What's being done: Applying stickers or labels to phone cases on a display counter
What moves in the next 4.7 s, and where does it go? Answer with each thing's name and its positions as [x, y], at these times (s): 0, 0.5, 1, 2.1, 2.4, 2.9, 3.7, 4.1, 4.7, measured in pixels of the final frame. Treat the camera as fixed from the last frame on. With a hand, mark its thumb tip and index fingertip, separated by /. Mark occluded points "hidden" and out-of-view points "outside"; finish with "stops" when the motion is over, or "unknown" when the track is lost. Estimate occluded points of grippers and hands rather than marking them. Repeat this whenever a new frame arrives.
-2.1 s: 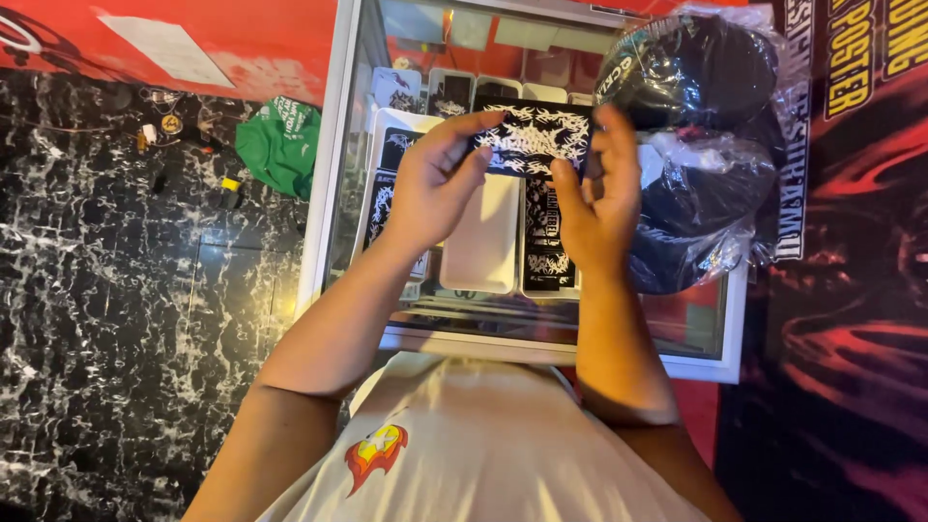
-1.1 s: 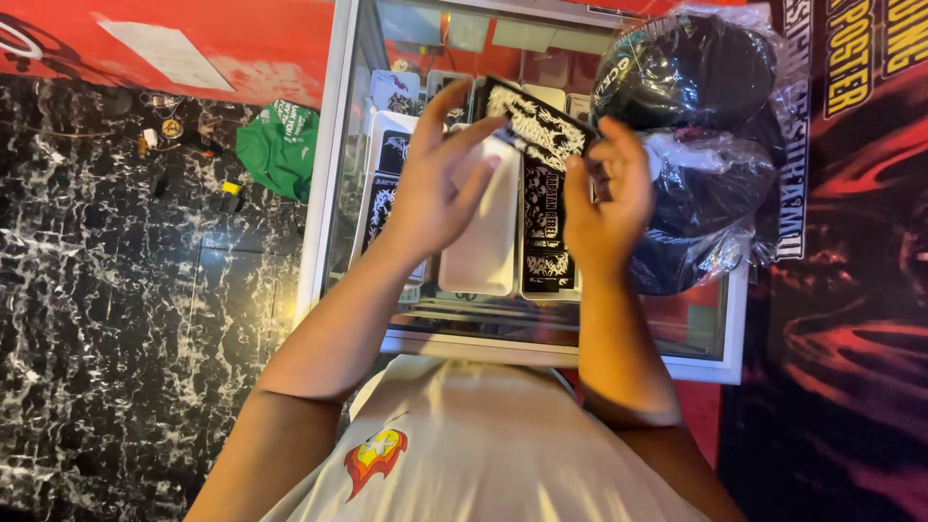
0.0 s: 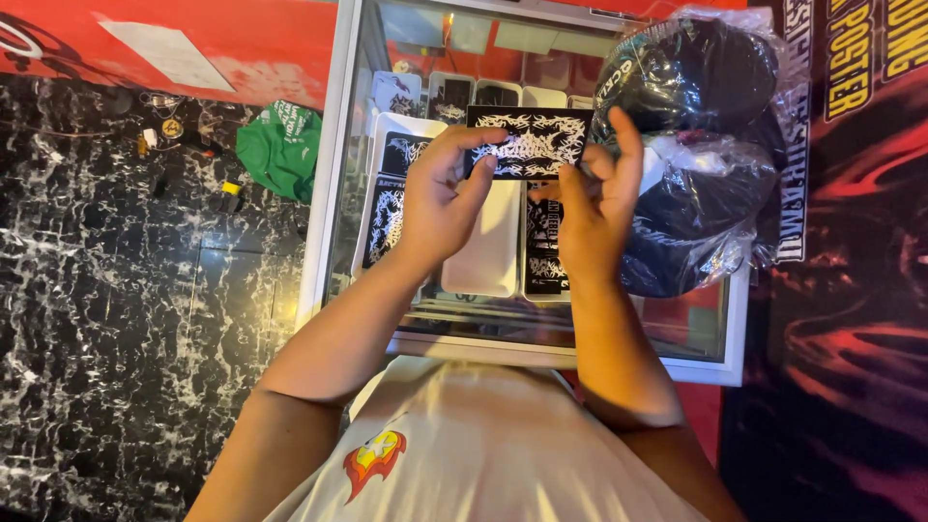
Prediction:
black sticker with white ornate logo: [529, 142] [517, 151] [518, 148] [511, 164] [509, 147] [531, 137] [518, 145] [544, 137] [536, 157]
left hand: [494, 157]/[501, 135] [459, 134]/[487, 113] [477, 154]/[497, 137] [529, 188]/[497, 106] [520, 175]/[464, 97] [491, 158]/[485, 151] [494, 151]/[488, 150] [481, 145]/[456, 108] [495, 150]/[486, 100]
right hand: [571, 172]/[615, 123] [560, 182]/[561, 134] [594, 156]/[563, 149] [496, 223]/[555, 157] [558, 174]/[605, 140] [528, 168]/[541, 136] [553, 164]/[546, 157] [565, 160]/[559, 157] [570, 155]/[568, 143]

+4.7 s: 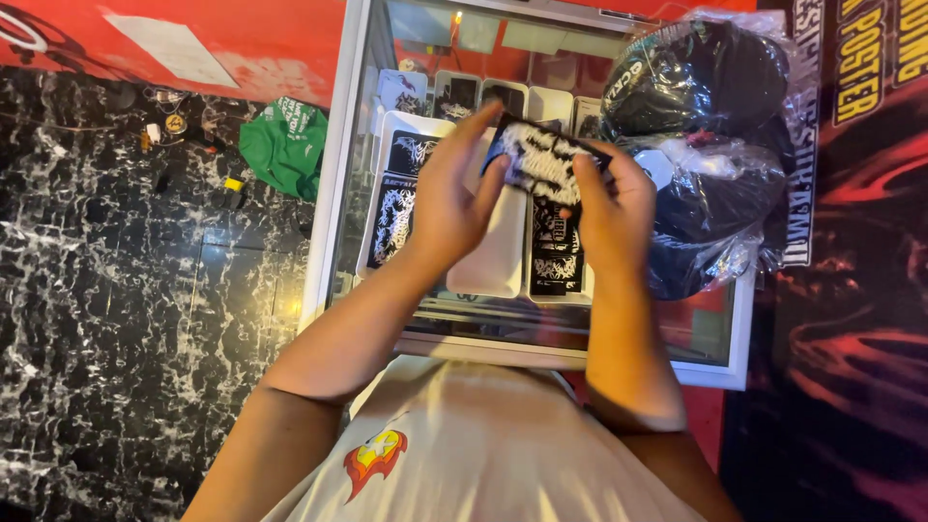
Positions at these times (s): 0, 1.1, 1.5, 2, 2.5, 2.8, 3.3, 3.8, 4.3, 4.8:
black sticker with white ornate logo: [545, 161] [527, 162] [549, 153] [545, 160] [537, 158] [539, 159] [545, 158] [528, 155] stops
left hand: [505, 154]/[498, 104] [486, 160]/[503, 153] [532, 220]/[565, 169] [499, 160]/[483, 105] [492, 158]/[485, 139] [488, 157]/[489, 139] [504, 166]/[514, 152] [492, 153]/[484, 128] [491, 150]/[486, 130] [499, 167]/[506, 140]
right hand: [579, 159]/[577, 148] [554, 172]/[563, 138] [565, 180]/[564, 179] [568, 173]/[585, 140] [566, 174]/[568, 160] [595, 165]/[615, 139] [567, 167]/[572, 148] [587, 159]/[620, 131] [570, 170]/[583, 139] [558, 172]/[559, 170]

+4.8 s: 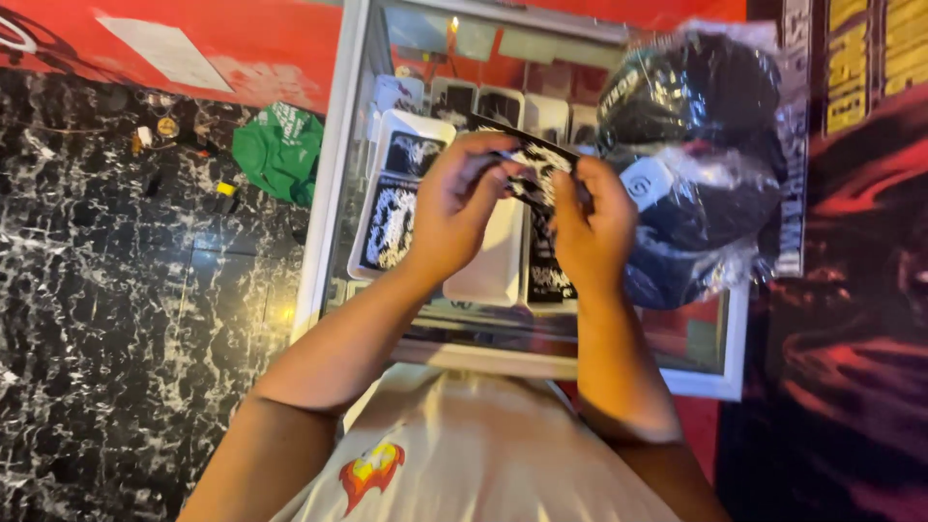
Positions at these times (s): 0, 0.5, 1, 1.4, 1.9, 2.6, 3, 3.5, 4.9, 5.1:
black sticker with white ornate logo: [528, 162] [533, 159] [528, 170] [520, 136] [561, 141] [530, 153] [530, 155] [518, 143] [535, 162] [512, 163]
left hand: [501, 168]/[508, 141] [491, 151]/[495, 137] [498, 155]/[501, 177] [476, 143]/[466, 104] [520, 165]/[522, 129] [495, 160]/[509, 169] [520, 189]/[550, 180] [483, 154]/[481, 118] [481, 158]/[493, 170] [456, 165]/[474, 157]
right hand: [559, 174]/[560, 172] [552, 179]/[556, 153] [567, 164]/[553, 177] [545, 174]/[565, 140] [587, 164]/[577, 149] [580, 166]/[593, 167] [540, 188]/[534, 177] [534, 189]/[545, 152] [562, 176]/[552, 151] [572, 198]/[539, 165]

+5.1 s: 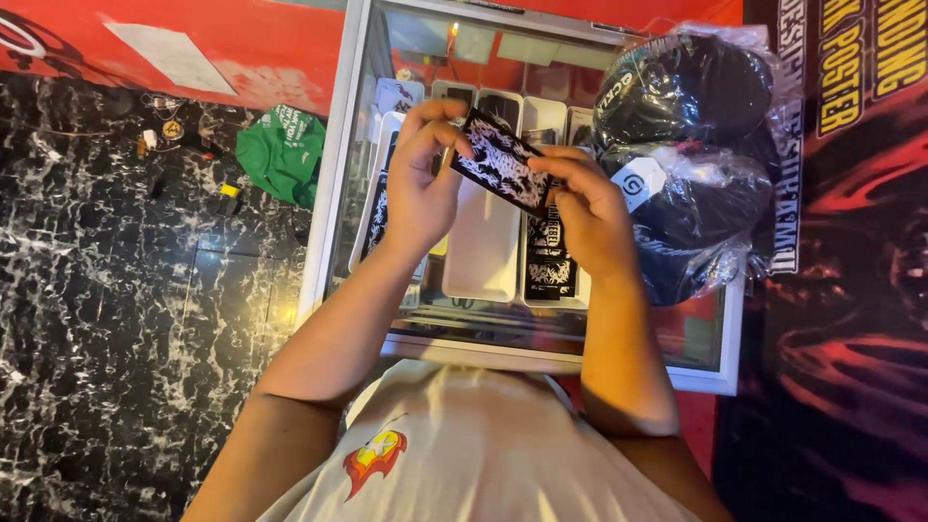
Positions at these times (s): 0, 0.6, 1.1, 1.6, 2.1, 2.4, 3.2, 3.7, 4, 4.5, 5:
black sticker with white ornate logo: [505, 164] [508, 185] [482, 196] [475, 214] [463, 229] [475, 238] stops
black sticker with white ornate logo: [378, 215] [378, 215] [378, 215] [378, 215] [379, 227] [371, 206] [443, 216] [474, 268] [526, 224] [506, 194] [515, 176]
left hand: [450, 166]/[467, 158] [504, 174]/[518, 151] [510, 169]/[487, 121] [397, 190]/[435, 158] [413, 190]/[420, 172] [412, 175]/[421, 156] [472, 164]/[507, 119] [496, 198]/[515, 154] [531, 205]/[522, 154] [483, 164]/[485, 153] [472, 183]/[484, 166]
right hand: [566, 198]/[532, 166] [542, 184]/[549, 144] [522, 221]/[513, 193] [494, 228]/[495, 198] [481, 224]/[486, 192] [485, 221]/[486, 191] [510, 208]/[506, 204] [522, 224]/[521, 162] [554, 171]/[554, 149] [538, 191]/[542, 184] [558, 176]/[590, 145]

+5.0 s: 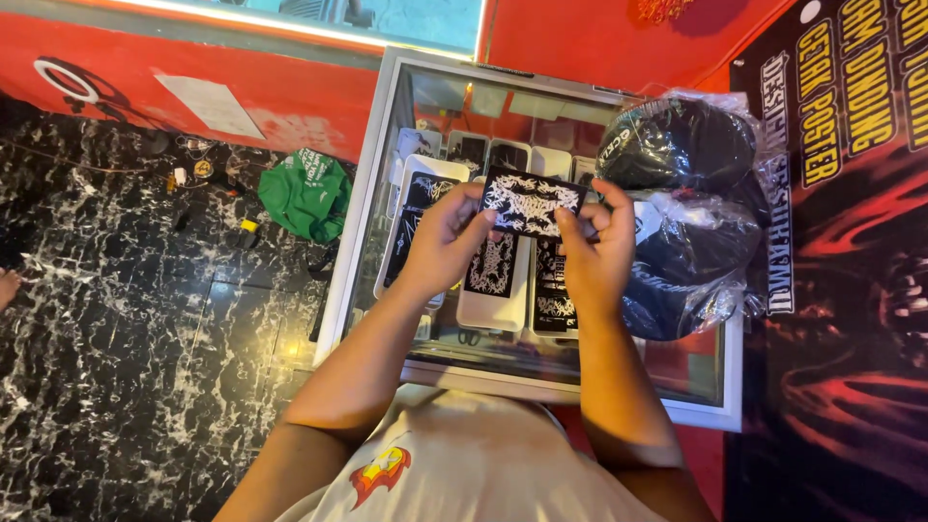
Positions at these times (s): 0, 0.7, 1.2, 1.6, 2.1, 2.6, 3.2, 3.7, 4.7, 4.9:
black sticker with white ornate logo: [532, 203] [521, 187] [513, 201] [481, 216] [515, 195] [524, 191] [538, 206] [525, 219] [516, 203] [512, 204]
left hand: [488, 216]/[498, 202] [526, 236]/[516, 185] [479, 209]/[480, 188] [473, 206]/[484, 159] [482, 200]/[493, 196] [484, 212]/[490, 194] [496, 214]/[500, 196] [478, 212]/[492, 230] [483, 211]/[485, 186] [480, 208]/[489, 220]
right hand: [564, 213]/[592, 186] [540, 229]/[524, 247] [548, 224]/[547, 205] [516, 253]/[489, 251] [555, 214]/[549, 208] [546, 212]/[558, 194] [553, 215]/[552, 214] [562, 222]/[548, 229] [557, 216]/[559, 206] [553, 216]/[549, 221]

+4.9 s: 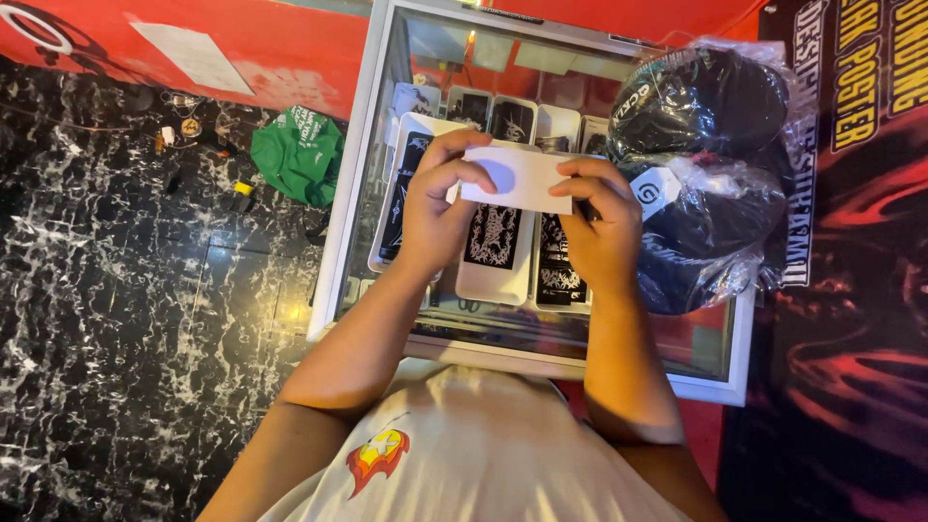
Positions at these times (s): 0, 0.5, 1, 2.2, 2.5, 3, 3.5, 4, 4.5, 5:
black sticker with white ornate logo: [518, 180] [531, 164] [542, 174] [508, 174] [512, 178] [520, 162] [535, 167] [523, 168] [539, 161] [534, 157]
left hand: [481, 178]/[490, 191] [488, 176]/[490, 148] [530, 236]/[549, 184] [497, 189]/[507, 162] [502, 194]/[518, 160] [489, 174]/[482, 143] [533, 242]/[545, 181] [472, 178]/[485, 158] [474, 168]/[469, 132] [521, 199]/[528, 152]
right hand: [561, 187]/[556, 192] [573, 182]/[582, 161] [585, 195]/[539, 159] [481, 231]/[495, 210] [479, 237]/[477, 208] [562, 194]/[592, 154] [557, 205]/[514, 179] [548, 188]/[578, 153] [579, 187]/[585, 180] [518, 214]/[522, 197]

